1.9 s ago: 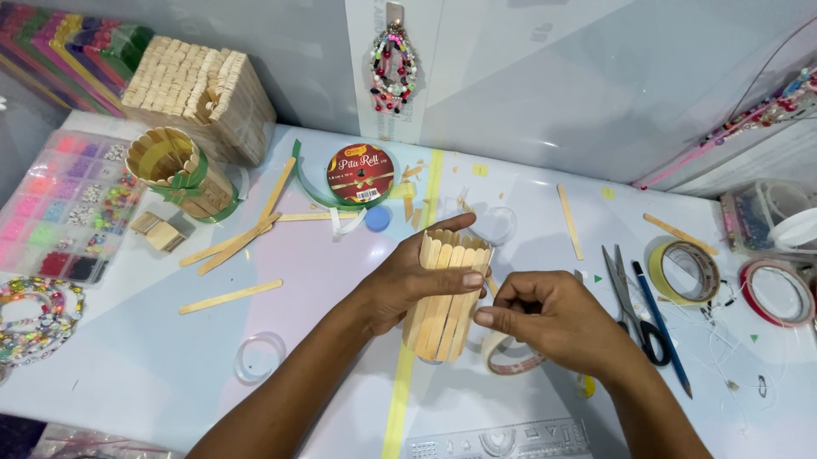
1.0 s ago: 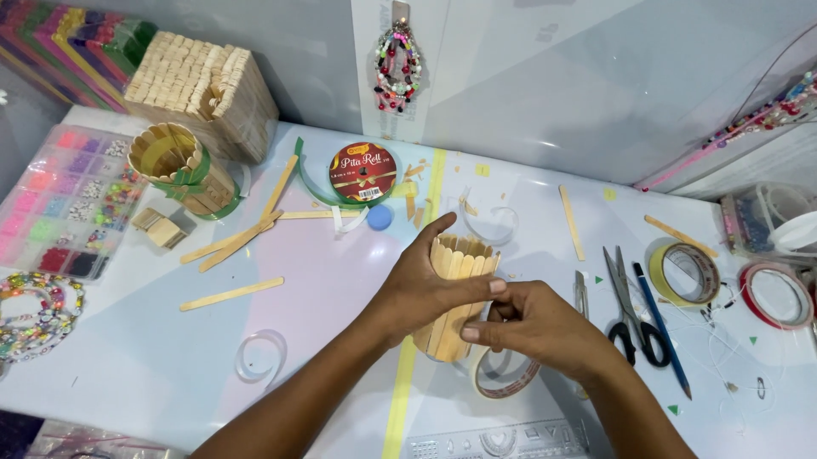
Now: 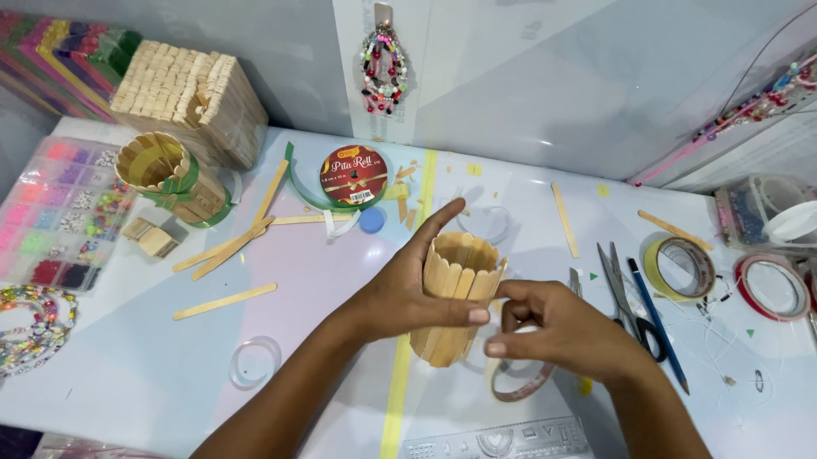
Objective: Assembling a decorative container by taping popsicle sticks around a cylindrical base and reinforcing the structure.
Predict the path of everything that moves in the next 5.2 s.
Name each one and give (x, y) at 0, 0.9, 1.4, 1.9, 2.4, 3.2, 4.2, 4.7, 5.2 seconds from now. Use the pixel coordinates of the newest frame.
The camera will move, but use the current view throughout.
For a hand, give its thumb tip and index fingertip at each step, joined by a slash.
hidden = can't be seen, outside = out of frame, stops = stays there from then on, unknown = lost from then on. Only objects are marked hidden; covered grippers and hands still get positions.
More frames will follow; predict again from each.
popsicle-stick-covered plastic bottle with blue neck: (456, 298) (487, 303) (487, 307) (486, 303) (484, 295) (458, 294) (442, 293) (440, 283) (445, 282)
white double-sided tape roll: (518, 370) (543, 341) (529, 351) (527, 352) (526, 352) (557, 353) (534, 237) (530, 234) (520, 237)
left hand: (483, 316)/(463, 202) (509, 356)/(466, 201) (507, 347)/(476, 218) (510, 349)/(469, 212) (510, 341)/(466, 197) (478, 315)/(459, 187) (483, 279)/(420, 202) (479, 275)/(413, 202) (469, 270)/(414, 199)
right hand: (486, 348)/(476, 324) (501, 352)/(489, 313) (489, 363)/(483, 307) (484, 365)/(483, 305) (486, 364)/(481, 314) (518, 362)/(506, 272) (556, 279)/(560, 234) (517, 284)/(522, 269) (518, 279)/(524, 264)

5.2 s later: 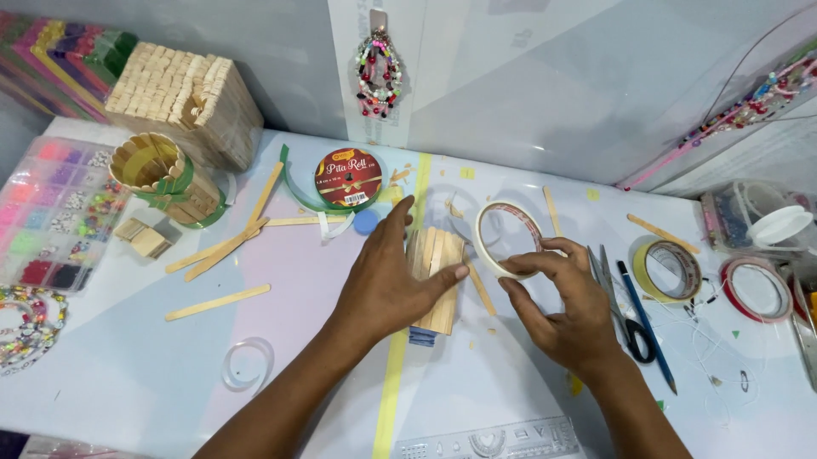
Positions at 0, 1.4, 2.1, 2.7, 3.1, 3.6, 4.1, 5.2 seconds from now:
popsicle-stick-covered plastic bottle with blue neck: (435, 283) (447, 289) (444, 297) (444, 297) (436, 294) (451, 279) (471, 265) (500, 266)
white double-sided tape roll: (509, 238) (540, 243) (504, 279) (552, 243) (544, 255) stops
left hand: (459, 271)/(406, 201) (445, 248)/(454, 223) (465, 279)/(473, 260) (415, 232)/(417, 229) (433, 258)/(376, 288) (449, 258)/(437, 287) (459, 261)/(459, 255) (486, 284)/(480, 220)
right hand: (507, 280)/(513, 266) (521, 278)/(541, 267) (521, 312)/(518, 279) (525, 256)/(535, 243) (476, 287)/(475, 301) (480, 274)/(477, 278) (486, 275)/(475, 245) (482, 283)/(472, 258)

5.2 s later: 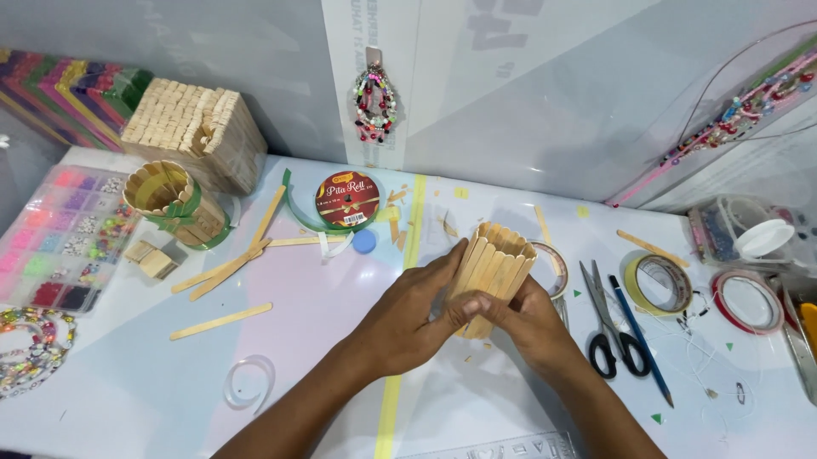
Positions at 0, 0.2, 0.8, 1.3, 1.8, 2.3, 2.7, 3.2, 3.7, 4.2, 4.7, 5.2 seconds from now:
popsicle-stick-covered plastic bottle with blue neck: (488, 277) (489, 275) (502, 288) (500, 300) (472, 333) (461, 324) (457, 323) (475, 342) (462, 345) (476, 348) (472, 352) (468, 348)
left hand: (478, 295)/(472, 236) (475, 304)/(455, 228) (496, 351)/(473, 237) (504, 367)/(475, 236) (508, 378)/(501, 291) (502, 358)/(496, 289) (498, 357)/(493, 287) (499, 366)/(497, 302) (494, 366)/(501, 310) (499, 375)/(508, 317) (500, 377)/(507, 320) (493, 372)/(503, 316)
right hand: (476, 296)/(467, 273) (470, 301)/(475, 261) (462, 318)/(490, 257) (455, 335)/(489, 263) (453, 362)/(472, 287) (447, 352)/(458, 289) (444, 333)/(449, 280) (469, 312)/(470, 284) (449, 333)/(447, 295) (464, 345)/(457, 313) (450, 343)/(446, 310) (448, 347)/(455, 300)

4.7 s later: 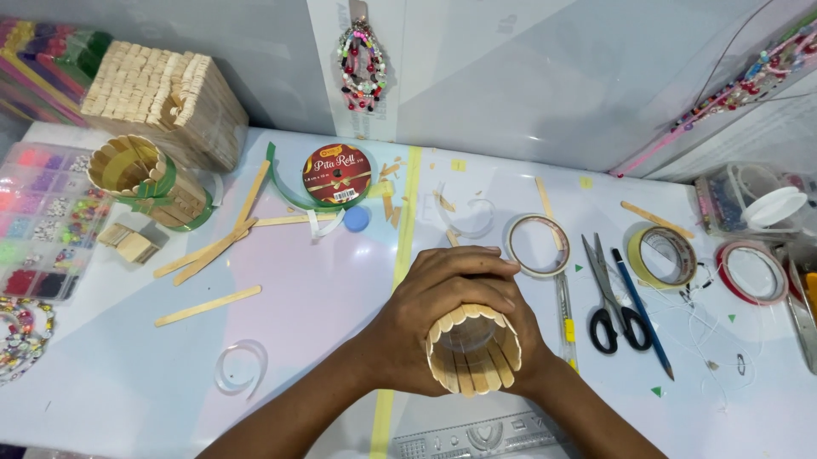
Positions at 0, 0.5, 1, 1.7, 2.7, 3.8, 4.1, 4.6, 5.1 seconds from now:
popsicle-stick-covered plastic bottle with blue neck: (472, 348) (467, 343) (461, 338) (462, 332) (459, 333) (422, 279) (425, 276) (443, 283) (437, 280)
left hand: (501, 365)/(509, 306) (493, 359)/(505, 301) (490, 356)/(501, 294) (494, 350)/(501, 290) (494, 347)/(499, 287) (457, 294)/(459, 240) (467, 291)/(465, 253) (491, 322)/(476, 262) (487, 314)/(468, 254)
right hand: (448, 327)/(443, 293) (446, 331)/(453, 281) (440, 332)/(449, 282) (439, 334)/(458, 279) (433, 327)/(449, 257) (432, 335)/(445, 246) (423, 325)/(435, 243) (423, 337)/(431, 271) (447, 354)/(461, 238)

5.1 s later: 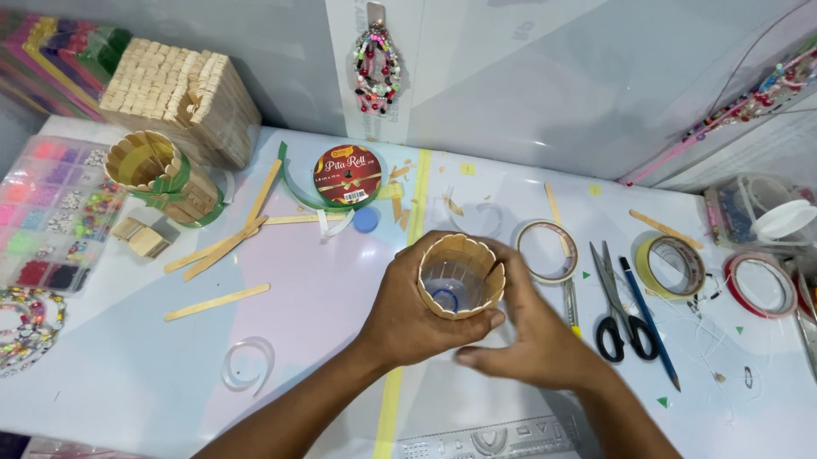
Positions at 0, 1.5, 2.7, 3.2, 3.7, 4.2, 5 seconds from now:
popsicle-stick-covered plastic bottle with blue neck: (461, 278) (418, 261) (429, 286) (425, 295) stops
white double-sided tape roll: (546, 251) (541, 250) (562, 210) (548, 241) (606, 203) (562, 235) (516, 246)
wooden popsicle stick: (553, 208) (553, 208) hidden (510, 249) (536, 292) (499, 295) (499, 295)
left hand: (498, 316)/(480, 257) (460, 278)/(439, 235) (463, 295)/(414, 213) (472, 232)/(488, 217) (490, 294)/(503, 284) (518, 269)/(530, 227) (472, 243)/(479, 226)
right hand: (457, 356)/(473, 240) (540, 290)/(538, 276) (590, 233)/(587, 234) (600, 260)/(580, 269) (653, 222)/(637, 227) (610, 234)/(585, 231) (537, 281)/(547, 252)

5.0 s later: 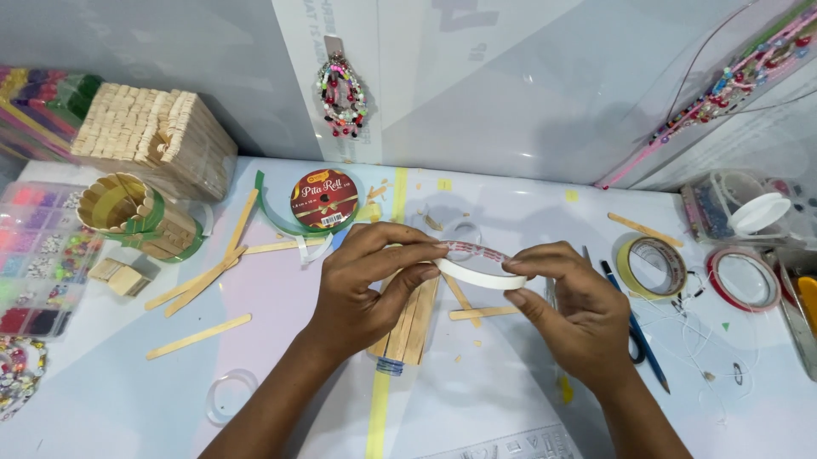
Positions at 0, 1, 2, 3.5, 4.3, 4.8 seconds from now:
white double-sided tape roll: (480, 265) (489, 267) (502, 289) (490, 288) stops
left hand: (436, 265)/(441, 248) (420, 254)/(422, 255) (392, 269)/(397, 250) (381, 273)/(391, 244) stops
right hand: (508, 296)/(514, 267) (478, 297)/(483, 272) (476, 293)/(471, 291) (469, 285)/(461, 280) (468, 293)/(460, 291) (466, 291)/(461, 288)

